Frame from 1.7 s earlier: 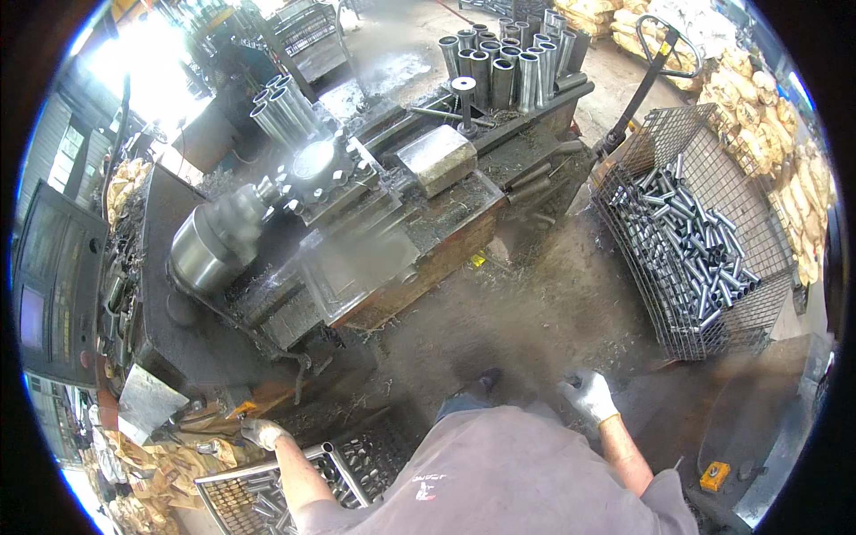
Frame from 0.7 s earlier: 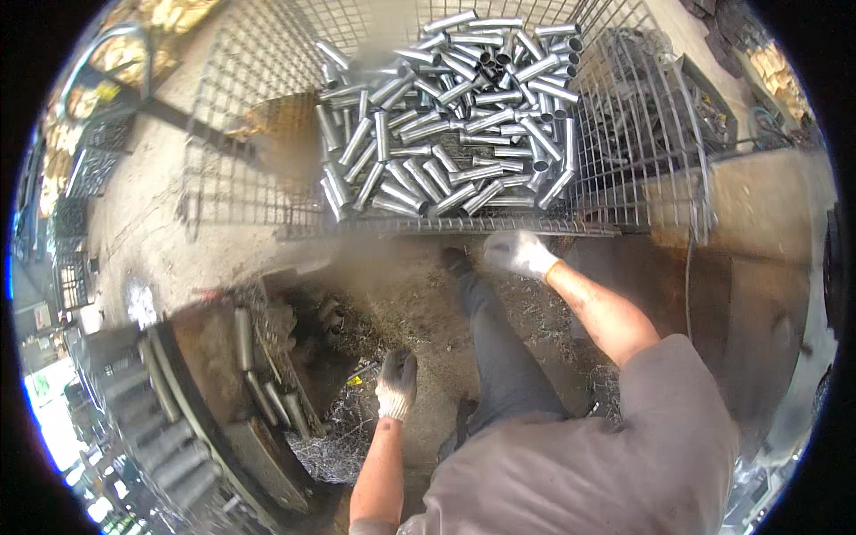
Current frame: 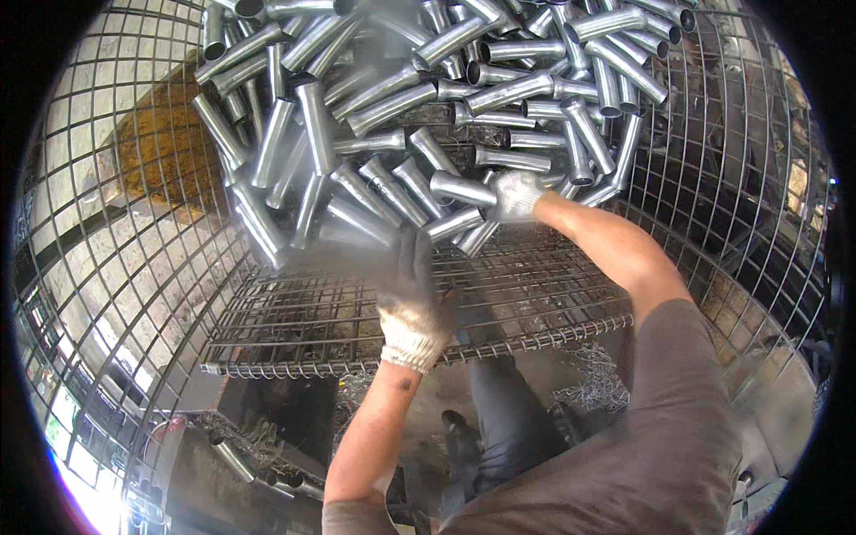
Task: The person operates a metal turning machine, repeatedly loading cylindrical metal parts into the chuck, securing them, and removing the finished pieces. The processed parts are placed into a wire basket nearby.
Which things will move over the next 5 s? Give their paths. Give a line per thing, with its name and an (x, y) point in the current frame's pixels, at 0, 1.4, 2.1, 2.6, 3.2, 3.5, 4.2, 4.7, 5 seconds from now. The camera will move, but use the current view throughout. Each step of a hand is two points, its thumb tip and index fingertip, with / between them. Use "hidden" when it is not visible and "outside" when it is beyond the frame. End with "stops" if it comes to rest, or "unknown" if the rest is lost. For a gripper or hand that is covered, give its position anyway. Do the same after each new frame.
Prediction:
steel tube: (464, 189) outside outside stops
left hand: (456, 285)/(434, 231) (449, 527)/(442, 521) outside outside outside outside outside outside outside
right hand: (499, 213)/(500, 198) outside outside outside outside outside outside outside outside

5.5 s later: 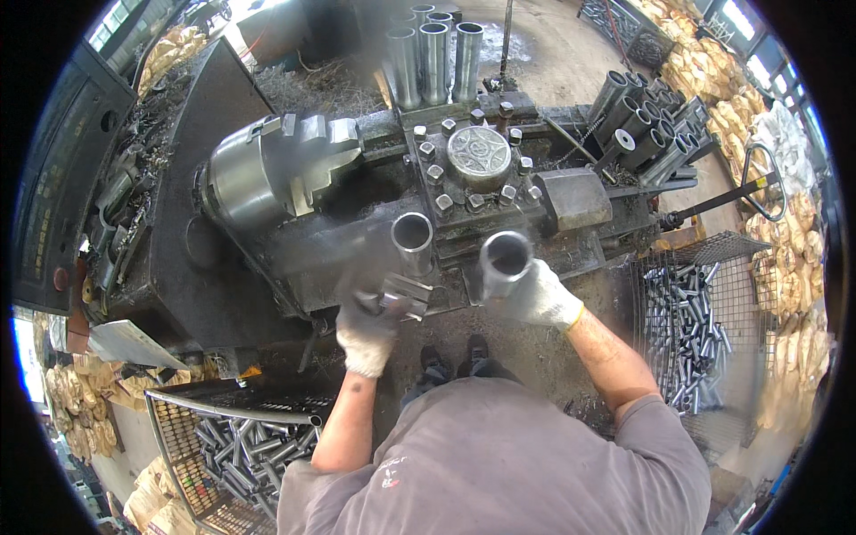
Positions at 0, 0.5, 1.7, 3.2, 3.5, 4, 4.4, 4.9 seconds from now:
steel tube: (412, 243) (345, 275) (371, 132) (383, 133) (383, 133) hidden hidden hidden
steel tube: (503, 269) (504, 273) (504, 273) (504, 273) (504, 273) (397, 463) outside outside
split metal clamping sleeve: (404, 297) (351, 294) (355, 142) hidden hidden hidden hidden hidden
left hand: (402, 297)/(362, 271) (305, 272)/(322, 248) (307, 349)/(314, 344) (176, 292)/(140, 282) (405, 405)/(396, 392) (444, 496)/(438, 493) outside/(517, 531) (641, 516)/(649, 505)
right hand: (489, 300)/(488, 266) (450, 335)/(445, 308) (414, 156)/(401, 135) (582, 270)/(583, 249) (540, 284)/(535, 251) (408, 460)/(406, 447) outside outside

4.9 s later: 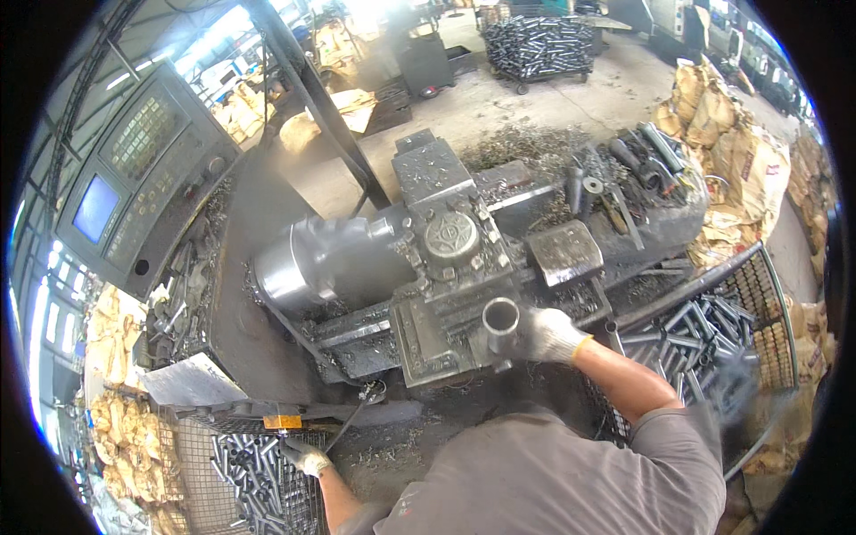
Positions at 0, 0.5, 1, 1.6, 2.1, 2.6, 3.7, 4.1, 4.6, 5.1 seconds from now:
steel tube: (499, 332) (493, 326) (493, 326) (493, 326) (493, 326) (493, 326) (442, 372) (365, 379) (307, 295) (385, 231)
steel tube with machined end: (388, 227) (388, 227) (388, 227) (368, 238) (411, 113) (382, 361) hidden hidden hidden hidden
split metal clamping sleeve: hidden hidden hidden (360, 250) (434, 129) (406, 366) (419, 371) (359, 381) (315, 299) (372, 238)
thin metal lever: (345, 424) (341, 428) hidden hidden hidden (324, 430) hidden hidden hidden (348, 407)
left hand: (287, 437)/(280, 439) (347, 407)/(344, 407) (333, 282)/(290, 252) (308, 261)/(284, 231) (297, 258)/(278, 233) (393, 340)/(407, 333) (400, 356)/(433, 359) (332, 352)/(362, 340) (295, 333)/(308, 302) (326, 436)/(334, 429)
right hand: (503, 348)/(509, 314) (416, 259)/(412, 246) (453, 136)/(457, 126) (392, 258)/(394, 238) (427, 153)/(441, 114) (415, 381)/(413, 378) (448, 377)/(440, 349) (424, 356)/(438, 341) (353, 323)/(335, 263) (413, 246)/(404, 232)

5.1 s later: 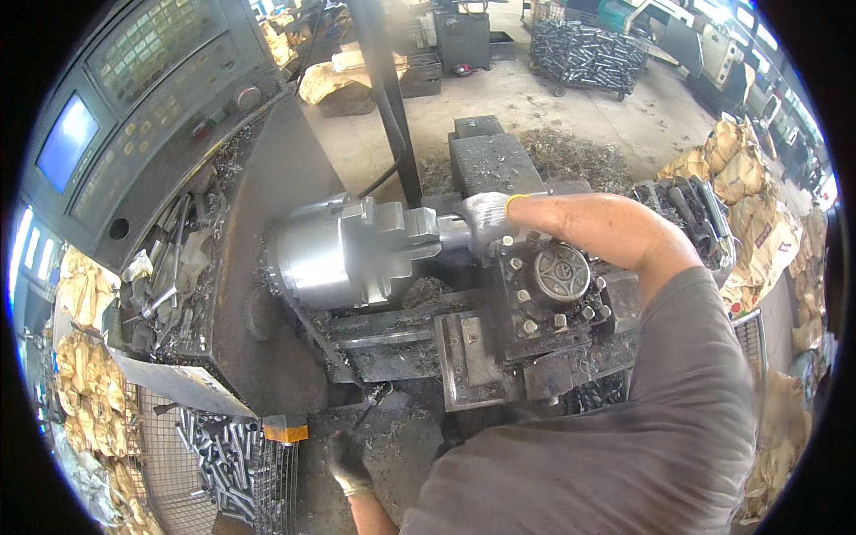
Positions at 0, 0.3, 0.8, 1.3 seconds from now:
split metal clamping sleeve: (436, 235) (431, 235) (417, 240) (417, 240)
thin metal lever: (362, 416) (347, 432) stops
left hand: (328, 440)/(336, 432) (273, 445)/(290, 444) (285, 444)/(276, 445) (224, 161)/(182, 131)
right hand: (478, 253)/(464, 232) (485, 241)/(477, 227) (501, 217)/(499, 180) (525, 396)/(519, 380)

